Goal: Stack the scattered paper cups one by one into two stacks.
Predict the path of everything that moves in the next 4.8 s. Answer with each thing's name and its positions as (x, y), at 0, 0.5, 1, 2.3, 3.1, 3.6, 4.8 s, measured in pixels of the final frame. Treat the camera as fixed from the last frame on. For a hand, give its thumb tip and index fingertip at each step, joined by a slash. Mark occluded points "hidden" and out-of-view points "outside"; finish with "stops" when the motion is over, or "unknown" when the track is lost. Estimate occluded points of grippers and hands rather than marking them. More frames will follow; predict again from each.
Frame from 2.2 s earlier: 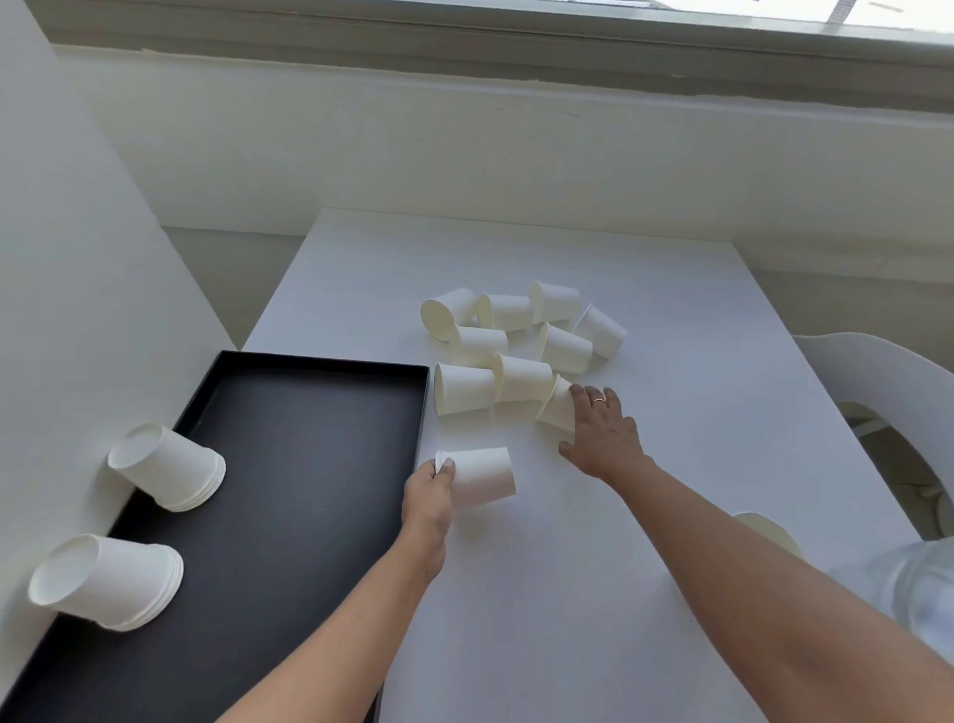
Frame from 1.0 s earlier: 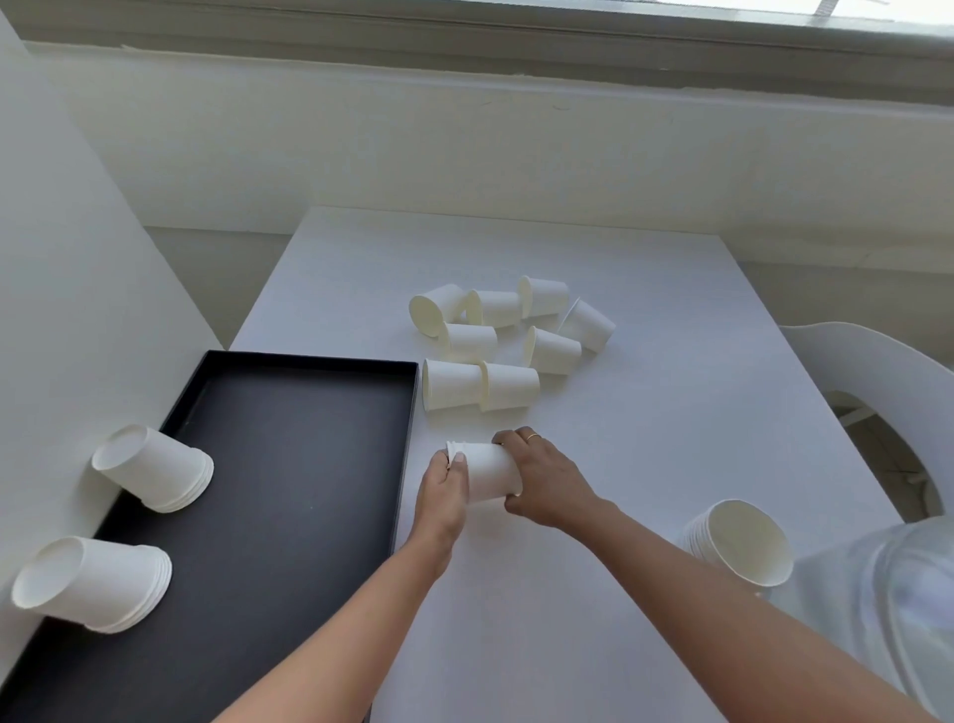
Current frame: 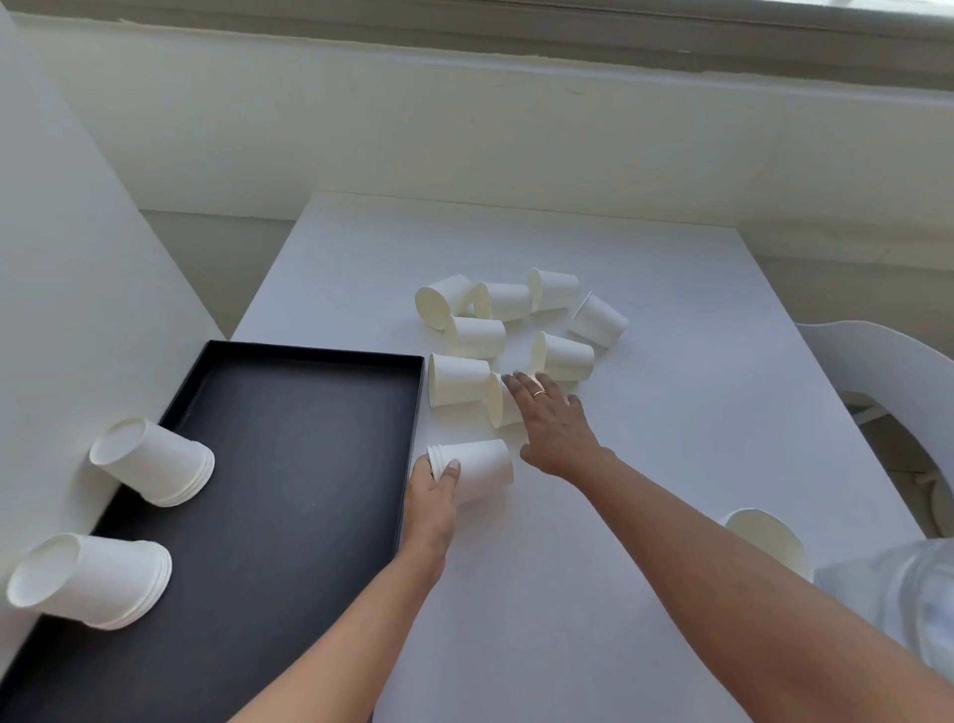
stack of white paper cups: (473, 468) (462, 463) (459, 462) (471, 480) (482, 488) (487, 495) (467, 490)
white paper cup: (508, 400) (505, 411) (516, 450) (494, 495) hidden hidden hidden
white paper cup: (563, 358) (563, 358) (563, 358) (563, 358) (627, 516) (580, 512) (502, 505)
left hand: (450, 456)/(455, 457) (440, 456)/(445, 458) (434, 454)/(440, 456) (468, 467)/(462, 473) (466, 473)/(461, 477) (470, 478)/(467, 479) (471, 476)/(473, 473)
right hand: (531, 437)/(509, 370) (507, 435)/(518, 376) (542, 465)/(529, 418) (475, 507)/(489, 441) (594, 474)/(627, 456) (576, 463)/(600, 475) (508, 456)/(525, 466)

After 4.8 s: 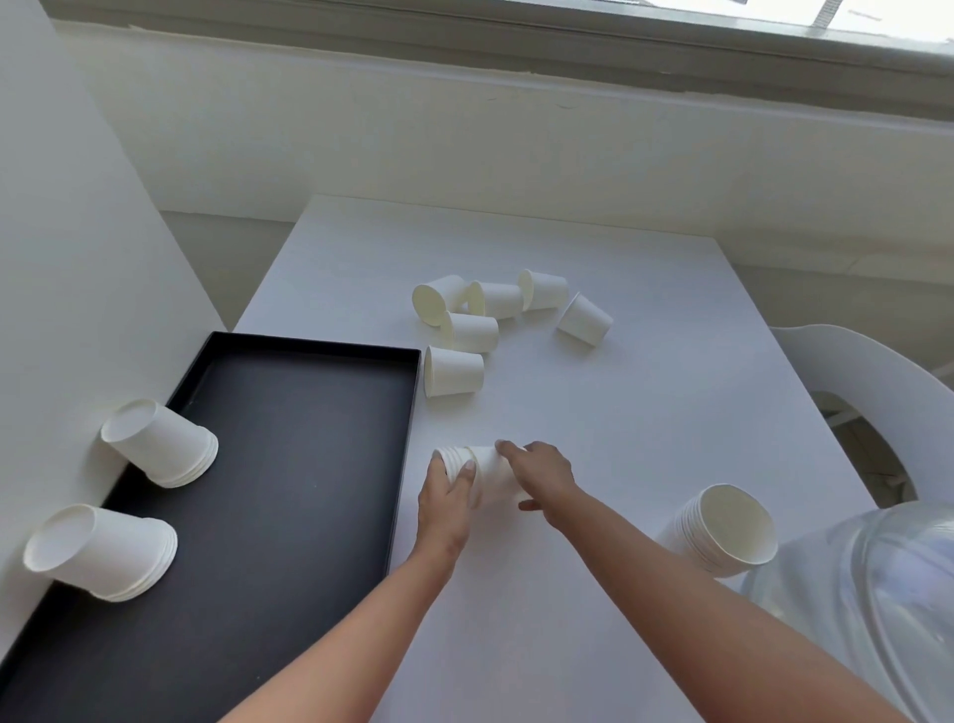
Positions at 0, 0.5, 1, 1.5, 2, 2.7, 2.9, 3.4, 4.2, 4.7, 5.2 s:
stack of white paper cups: (462, 471) (478, 467) (507, 435) (516, 411) (523, 391) (529, 380) (522, 377) (524, 387) (547, 361) (564, 356) (548, 354)
white paper cup: (584, 319) (584, 319) (584, 319) (581, 313) (574, 316) (570, 363) (567, 369) (543, 387) hidden hidden hidden
white paper cup: (453, 371) (453, 371) (453, 371) (453, 371) (453, 371) (453, 371) (453, 371) (453, 371) (454, 371) (474, 392) (491, 400)
left hand: (466, 457)/(468, 456) (483, 462)/(473, 457) (500, 429)/(492, 425) (510, 406)/(504, 395) (517, 389)/(511, 375) (524, 376)/(515, 364) (520, 373)/(498, 361) (530, 376)/(518, 362) (443, 381)/(425, 371) (450, 372)/(453, 372) (502, 413)/(496, 386)
right hand: (502, 440)/(517, 453) (500, 442)/(515, 460) (551, 372)/(571, 373) (577, 333)/(599, 299) (567, 330)/(587, 298) (582, 384)/(572, 343) (581, 393)/(564, 351) (548, 409)/(528, 363) (523, 383)/(565, 331) (532, 364)/(590, 318) (516, 358)/(573, 328)

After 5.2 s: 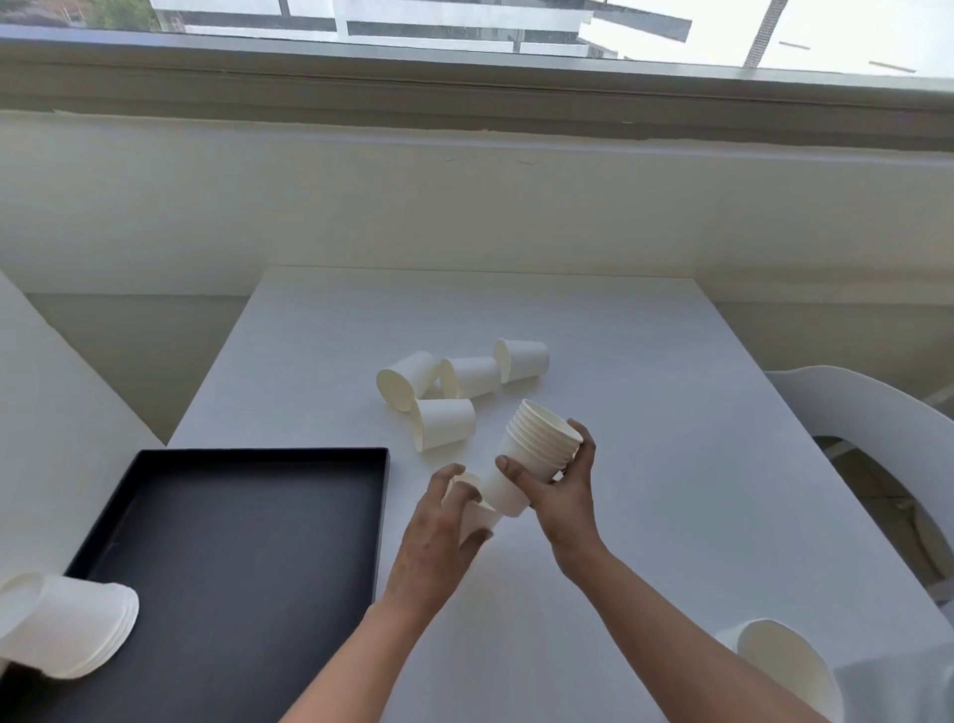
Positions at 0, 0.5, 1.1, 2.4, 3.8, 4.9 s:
stack of white paper cups: (532, 453) (505, 479) (526, 474) (561, 471) (518, 475) (515, 495)
white paper cup: (443, 422) (443, 422) (443, 422) (452, 427) (480, 509) hidden
left hand: (485, 526)/(476, 492) (489, 548)/(459, 473) (472, 473)/(456, 445) (451, 432)/(446, 449) (512, 530)/(476, 452) (404, 391)/(397, 396)
right hand: (495, 463)/(558, 418) (479, 481)/(530, 444) (496, 479)/(556, 434) (532, 471)/(583, 434) (498, 474)/(545, 446) (494, 503)/(548, 461)

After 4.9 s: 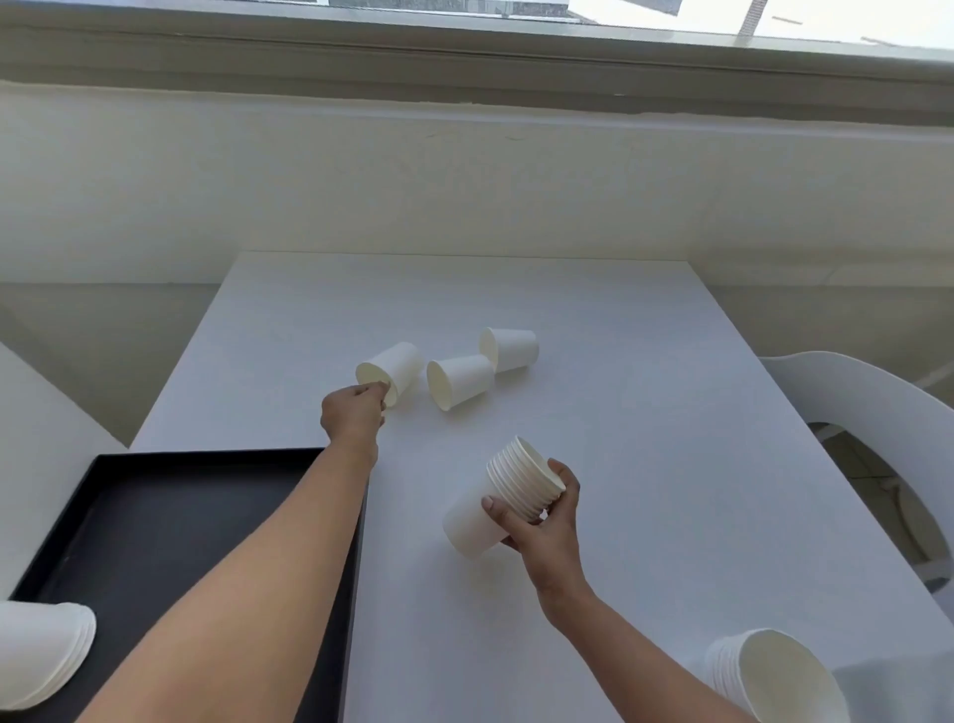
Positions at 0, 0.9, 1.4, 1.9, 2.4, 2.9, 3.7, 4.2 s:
stack of white paper cups: (504, 495) (516, 481) (512, 483) (550, 463) (531, 454) (515, 454) (470, 499) (527, 473)
white paper cup: (389, 371) (391, 372) (394, 396) (445, 515) (454, 512) (458, 515) hidden hidden
left hand: (385, 385)/(378, 390) (386, 385)/(372, 391) (362, 369)/(367, 366) (471, 526)/(429, 509) (468, 552)/(431, 535) (470, 545)/(441, 479) (474, 546)/(451, 461) (443, 475)/(434, 442)
right hand: (482, 504)/(539, 457) (490, 496)/(545, 446) (491, 493)/(546, 445) (531, 467)/(596, 432) (504, 472)/(576, 418) (482, 487)/(551, 419) (445, 542)/(486, 450) (494, 503)/(555, 433)

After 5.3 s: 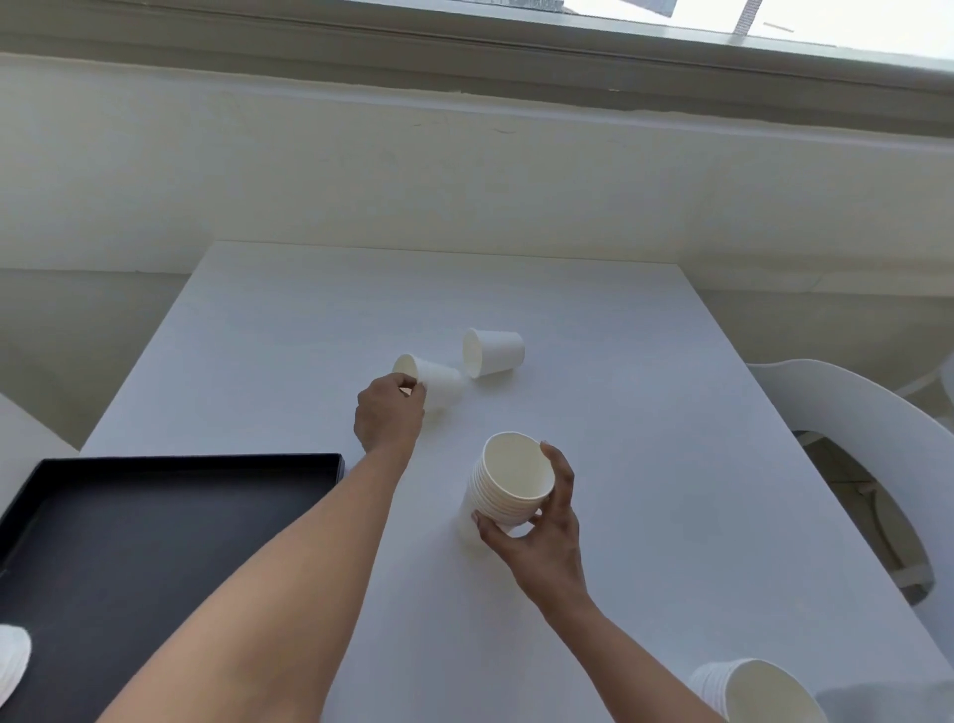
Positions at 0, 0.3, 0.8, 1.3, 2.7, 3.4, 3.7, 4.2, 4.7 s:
stack of white paper cups: (508, 483) (525, 476) (529, 436) (494, 474) (525, 466) (509, 463) (508, 468) (540, 504) (505, 546)
white paper cup: (429, 382) (421, 422) (461, 509) (456, 518) hidden hidden hidden hidden hidden
white paper cup: (493, 352) (493, 352) (493, 352) (493, 352) (493, 349) (486, 352) (467, 364) (433, 531) (436, 634)
left hand: (416, 381)/(412, 383) (426, 418)/(421, 420) (450, 534)/(449, 522) (444, 540)/(425, 508) (481, 362)/(463, 363) (468, 357)/(467, 359) (458, 375)/(453, 377) (430, 543)/(424, 537) (434, 630)/(429, 601)
right hand: (471, 520)/(534, 445) (487, 503)/(555, 436) (497, 461)/(581, 402) (459, 512)/(526, 433) (482, 495)/(552, 435) (466, 500)/(534, 431) (463, 498)/(535, 434) (498, 533)/(572, 462) (466, 597)/(552, 500)

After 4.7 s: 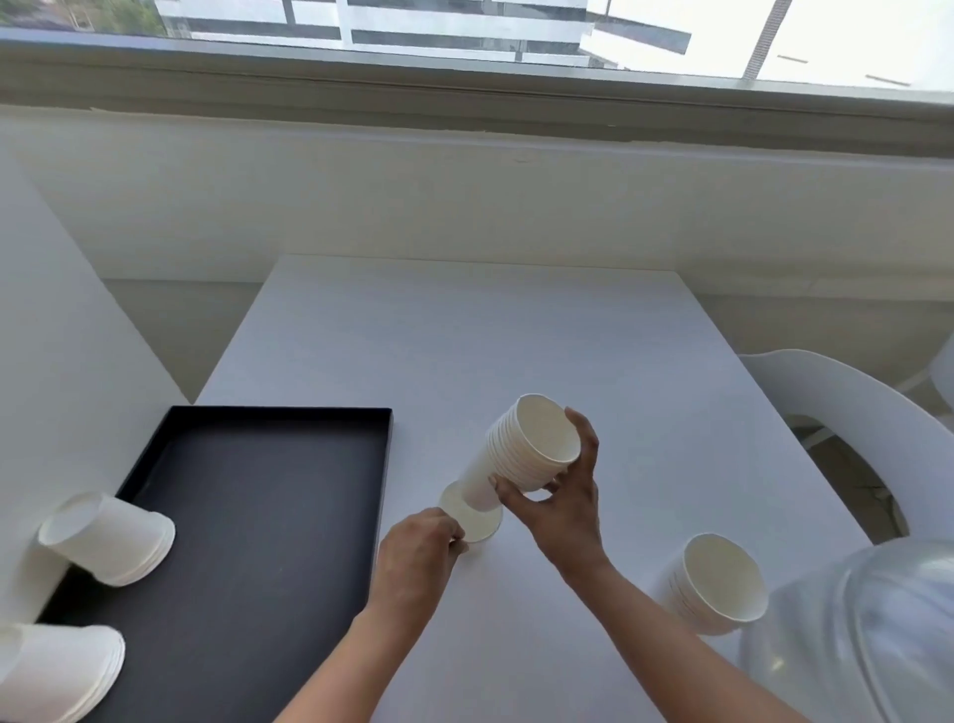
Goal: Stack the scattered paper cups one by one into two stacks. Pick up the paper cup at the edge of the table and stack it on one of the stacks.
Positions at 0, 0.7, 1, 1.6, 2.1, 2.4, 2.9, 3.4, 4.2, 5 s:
stack of white paper cups: (522, 450) (497, 484) (493, 501) (486, 510) (484, 512) (480, 520) stops
white paper cup: (471, 514) (472, 534) hidden hidden hidden hidden hidden hidden hidden hidden
left hand: (468, 525)/(464, 509) (473, 560)/(447, 513) (487, 564)/(457, 490) (495, 576)/(450, 493) (490, 578)/(444, 501) (492, 610)/(443, 532) (578, 705)/(533, 612) outside outside outside
right hand: (493, 488)/(555, 414) (468, 525)/(517, 441) (467, 539)/(508, 459) (466, 549)/(506, 461) (474, 554)/(509, 455) (502, 578)/(545, 481) outside/(601, 659) outside outside outside

